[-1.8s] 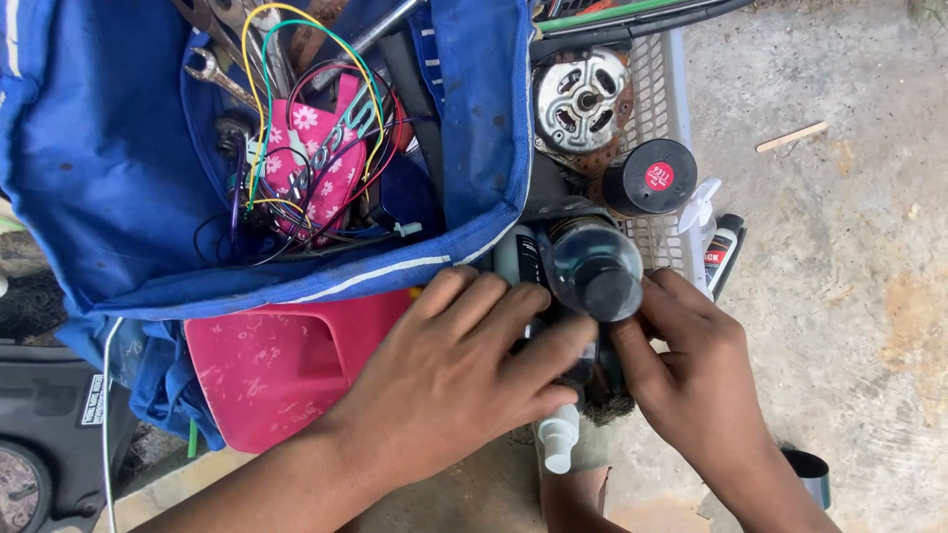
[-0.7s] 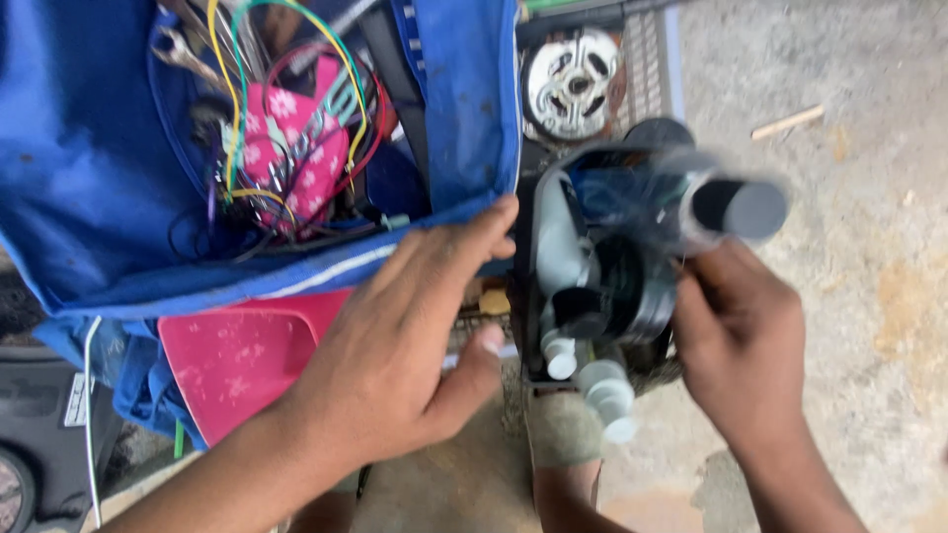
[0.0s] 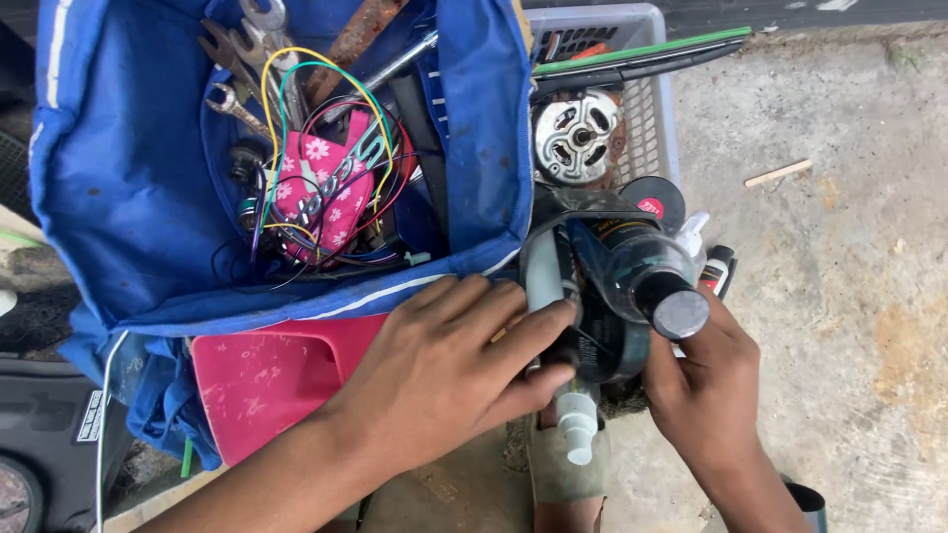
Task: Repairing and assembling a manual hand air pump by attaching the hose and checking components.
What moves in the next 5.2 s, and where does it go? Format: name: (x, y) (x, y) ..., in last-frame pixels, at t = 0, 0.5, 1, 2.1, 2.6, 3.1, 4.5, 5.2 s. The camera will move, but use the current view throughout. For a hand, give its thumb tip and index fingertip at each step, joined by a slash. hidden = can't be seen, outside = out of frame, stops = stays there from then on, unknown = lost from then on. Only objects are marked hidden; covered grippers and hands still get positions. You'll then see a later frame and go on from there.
dark plastic container of bottles: (592, 311) (589, 330) (601, 325) (558, 308) (575, 305) (594, 257) (545, 238) (546, 235)
round black foam pad: hidden hidden hidden hidden hidden hidden (476, 329) (471, 392)
left hand: (562, 384)/(561, 306) (556, 287)/(542, 256) (497, 380)/(532, 363) (548, 398)/(576, 345) (555, 390)/(538, 362) (532, 404)/(529, 321) (443, 365)/(472, 334) (457, 423)/(455, 375)
right hand: (654, 321)/(650, 303) (648, 325)/(644, 314) (655, 318)/(641, 294) (608, 283)/(606, 238) (607, 290)/(631, 230) (652, 238)/(667, 181) (575, 219)/(583, 164) (745, 338)/(722, 348)

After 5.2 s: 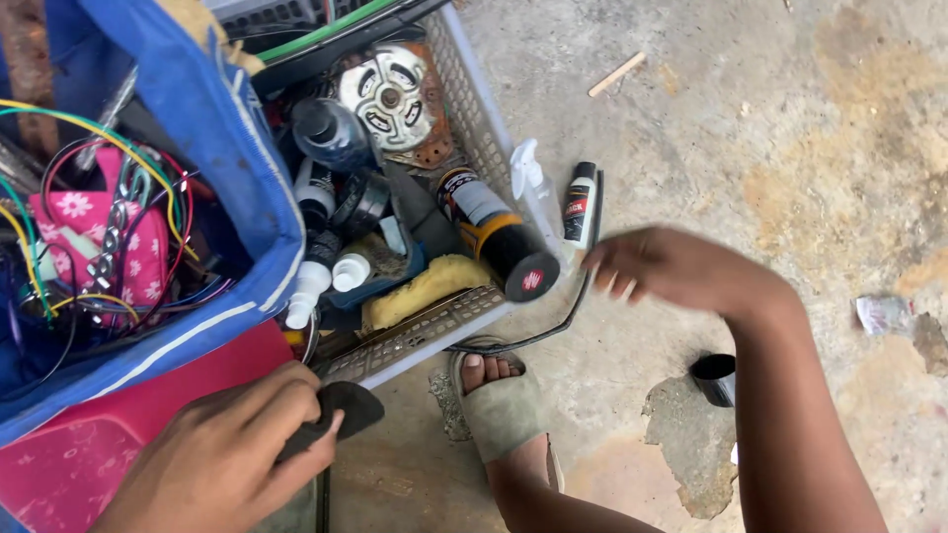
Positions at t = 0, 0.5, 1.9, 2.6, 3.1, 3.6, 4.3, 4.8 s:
round black foam pad: (338, 415) (299, 434) (328, 413) (320, 422) (315, 411) (323, 409) (280, 429) (282, 425)
small white bottle with black cap: (579, 203) (589, 205) (695, 268) (695, 268) (695, 268) (692, 206) hidden hidden
small translucent bottle with white cap: hidden (553, 256) (621, 201) (651, 207) (583, 256) stops
left hand: (330, 452)/(313, 405) (314, 427)/(294, 399) (335, 397)/(318, 385) (328, 407)/(320, 389) (321, 408)/(313, 384) (340, 408)/(328, 389) (299, 428)/(284, 413) (293, 434)/(309, 403)
right hand: (595, 255)/(585, 270) (577, 215)/(587, 209) (662, 236)/(623, 235) (681, 175)/(691, 190) (645, 249)/(672, 226) (708, 215)/(729, 199) (329, 260)/(295, 219) (325, 441)/(280, 319)

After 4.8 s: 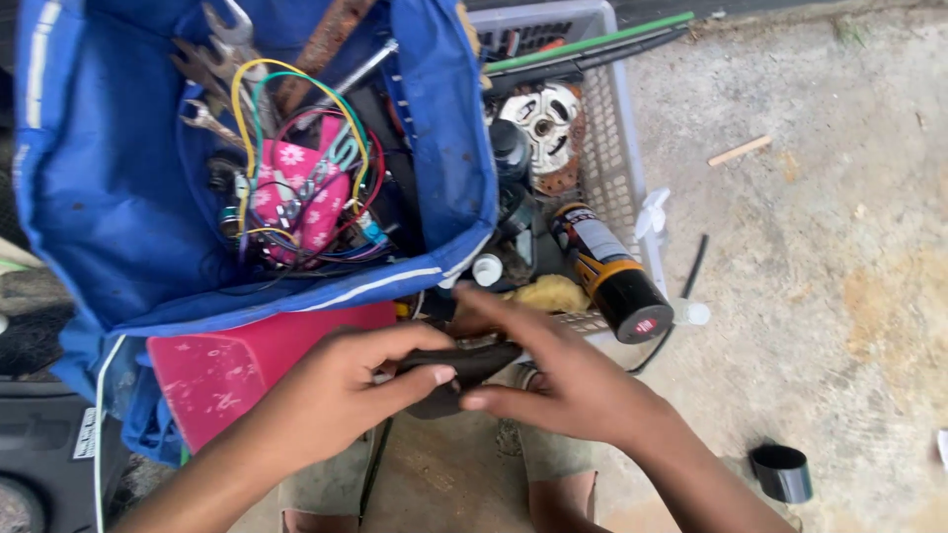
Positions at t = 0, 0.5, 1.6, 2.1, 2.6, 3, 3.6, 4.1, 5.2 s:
round black foam pad: (452, 373) (776, 296) (773, 367) (777, 389) stops
clear trigger spray bottle: (653, 225) (653, 225) (653, 225) (675, 231) (588, 183) stops
black and orange spray paint can: (609, 272) (609, 272) (609, 272) (609, 272) (609, 272) (609, 272) (651, 247) (638, 260) (611, 280)
left hand: (440, 386)/(451, 365) (432, 399)/(452, 371) (435, 394)/(454, 374) (442, 403)/(459, 381) (462, 415)/(478, 390) (460, 410)/(476, 390) (478, 410)/(486, 389) (473, 408)/(481, 383) (471, 416)/(476, 389)
right hand: (477, 399)/(473, 286) (782, 294)/(780, 289) (798, 377)/(817, 351) (660, 266)/(668, 211) (678, 213)/(704, 174) (678, 351)/(706, 266) (637, 274)/(686, 218) (630, 303)/(635, 225) (588, 314)/(611, 256)

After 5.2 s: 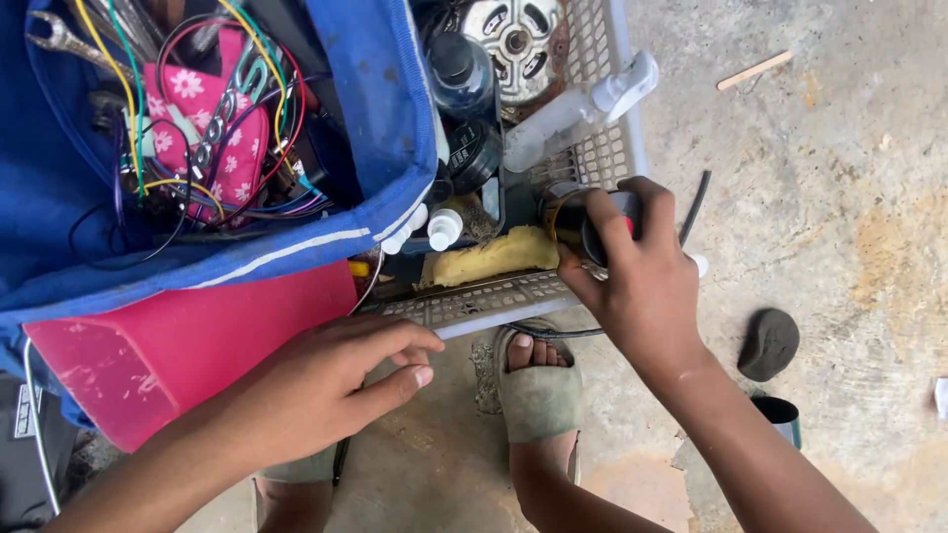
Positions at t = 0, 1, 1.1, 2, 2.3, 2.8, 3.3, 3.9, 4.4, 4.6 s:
black and orange spray paint can: (592, 221) (605, 209) (602, 207) (598, 176) (595, 157) (615, 203) stops
yellow sponge: (493, 258) (493, 258) (493, 258) (493, 258) (493, 258) (456, 261) (431, 280) (416, 268) (453, 268) (453, 268)
left hand: (426, 379)/(434, 348) (424, 387)/(434, 350) (424, 388)/(435, 350) (417, 347)/(419, 331) (405, 316)/(398, 283) (423, 349)/(404, 291) (414, 366)/(393, 323) (413, 379)/(408, 297) (412, 370)/(402, 313) (434, 392)/(442, 333)
right hand: (565, 260)/(590, 191) (583, 247)/(609, 176) (585, 254)/(601, 177) (552, 221)/(572, 154) (543, 195)/(565, 123) (464, 273)/(455, 249) (451, 298)/(435, 288) (430, 266)/(455, 247) (436, 238)/(498, 150) (467, 252)/(514, 169)

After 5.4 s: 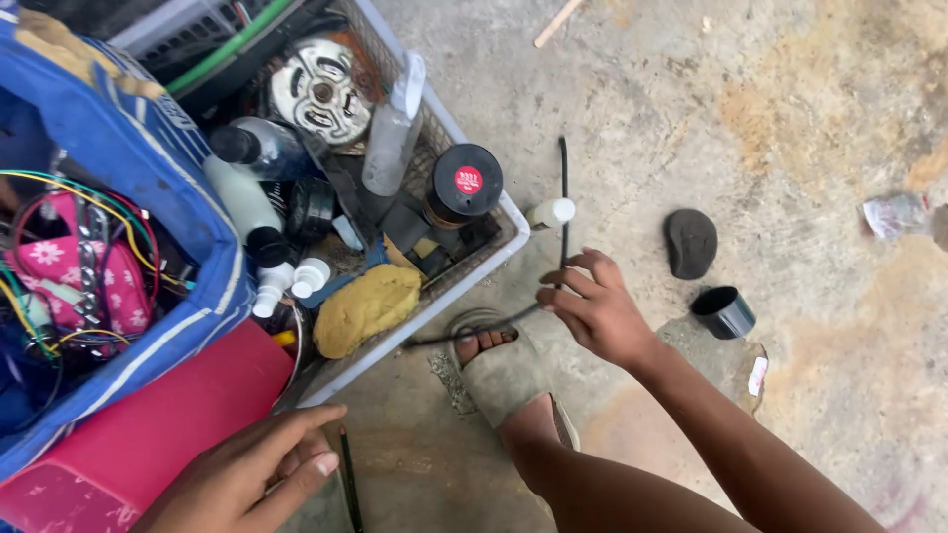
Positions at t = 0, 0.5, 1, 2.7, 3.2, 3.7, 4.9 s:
black rubber pump hose: (545, 302) (617, 255) (364, 465) (59, 504) outside outside hidden
left hand: (326, 464)/(336, 416) (330, 524)/(281, 363) outside outside outside outside unknown
right hand: (548, 310)/(539, 298) (622, 256)/(603, 258) (439, 388)/(429, 390) unknown

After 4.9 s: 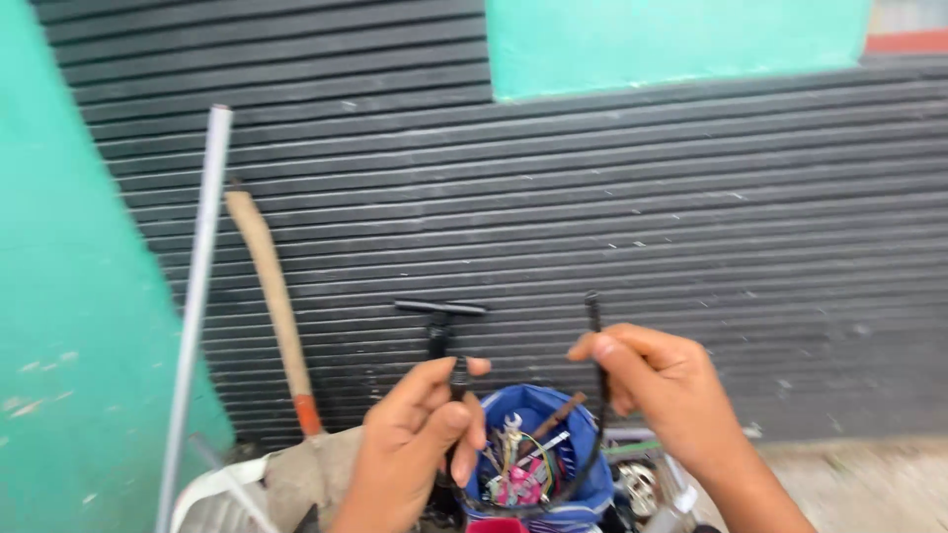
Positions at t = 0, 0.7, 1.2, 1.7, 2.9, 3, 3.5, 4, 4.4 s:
black rubber pump hose: (541, 508) (559, 404) (562, 444) (570, 457) (565, 443) (563, 444) (567, 469) (560, 419) (550, 431)
left hand: (459, 401)/(476, 363) (558, 431)/(572, 433) (556, 454)/(549, 439) (547, 485)/(547, 463) (541, 456)/(536, 434) (544, 457)/(538, 434) (547, 483)/(538, 469) (512, 433)/(510, 427) (517, 436)/(519, 424)
right hand: (598, 350)/(577, 362) (598, 414)/(581, 391) (583, 445)/(570, 439) (578, 472)/(569, 453) (589, 462)/(575, 449) (586, 465)/(570, 449) (571, 492)/(563, 463) (617, 427)/(610, 406) (602, 444)/(594, 423)

